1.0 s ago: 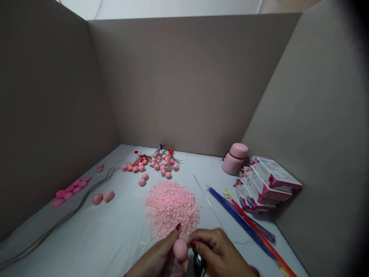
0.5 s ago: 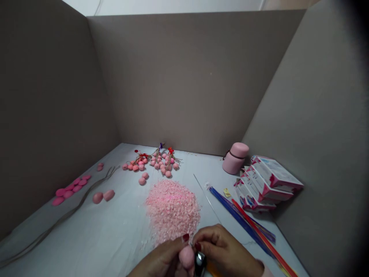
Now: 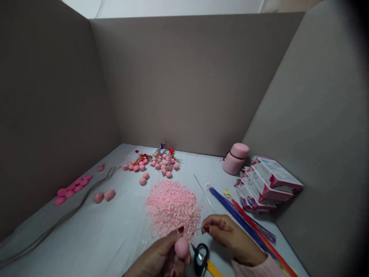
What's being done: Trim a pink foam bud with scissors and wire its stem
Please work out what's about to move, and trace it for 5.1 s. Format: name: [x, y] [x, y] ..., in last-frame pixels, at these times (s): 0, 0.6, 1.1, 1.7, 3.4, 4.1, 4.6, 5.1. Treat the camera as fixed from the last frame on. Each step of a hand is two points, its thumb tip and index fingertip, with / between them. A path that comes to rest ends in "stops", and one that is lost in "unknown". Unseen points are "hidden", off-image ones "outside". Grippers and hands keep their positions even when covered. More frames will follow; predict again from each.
pink foam bud: hidden [176, 225] [177, 225] [176, 222] hidden [182, 232] [182, 237] [184, 235]
thin dark thread: hidden hidden hidden hidden [254, 261] [254, 262] [250, 249] [250, 248]
right hand: [203, 229]/[200, 235] [204, 238]/[193, 235] [205, 239]/[193, 235] [206, 239]/[195, 229] [199, 244]/[191, 256] [197, 240]/[191, 255] [197, 245]/[192, 258] [198, 243]/[192, 256]

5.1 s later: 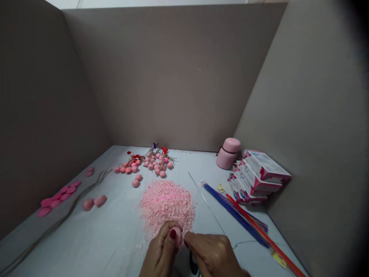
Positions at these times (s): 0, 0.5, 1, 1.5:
pink foam bud: [177, 236] [174, 236] [169, 230] [173, 236]
thin dark thread: [242, 242] [241, 242] [248, 251] [247, 252]
left hand: [176, 227]/[179, 245] [174, 226]/[177, 246] [163, 214]/[168, 236] [168, 219]/[174, 241]

